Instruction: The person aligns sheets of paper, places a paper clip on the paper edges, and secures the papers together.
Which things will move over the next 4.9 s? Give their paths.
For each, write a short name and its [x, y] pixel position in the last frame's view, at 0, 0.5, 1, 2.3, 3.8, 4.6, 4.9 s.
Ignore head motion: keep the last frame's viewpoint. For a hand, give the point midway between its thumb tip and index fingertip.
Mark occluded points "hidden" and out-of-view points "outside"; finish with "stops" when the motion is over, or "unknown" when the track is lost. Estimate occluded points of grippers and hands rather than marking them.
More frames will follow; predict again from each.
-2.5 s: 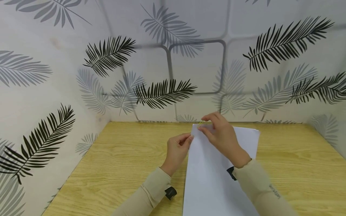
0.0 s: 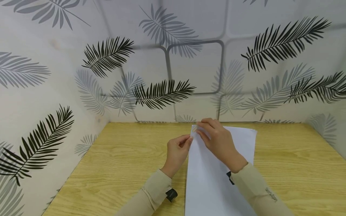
stack of white paper: [221, 173] [220, 170] [219, 167] [216, 165] [211, 156] [211, 161] [208, 159]
small yellow paper clip: [196, 128] [191, 128] [185, 126] [183, 120] [184, 111] [184, 120] [184, 119]
left hand: [193, 135] [189, 135] [185, 133] [183, 130] [186, 140] [186, 149] [184, 148]
right hand: [197, 127] [230, 116] [241, 135] [233, 154] [233, 152] [230, 153] [228, 152]

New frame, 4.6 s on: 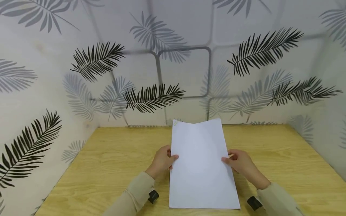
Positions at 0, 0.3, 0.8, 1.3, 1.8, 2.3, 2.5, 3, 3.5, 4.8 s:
small yellow paper clip: [175, 123] [175, 122] [174, 126] [174, 130] stops
left hand: [177, 152] [175, 151] [174, 148] [174, 151] [176, 159] [175, 159] [175, 159] [175, 157] [175, 156] [175, 154]

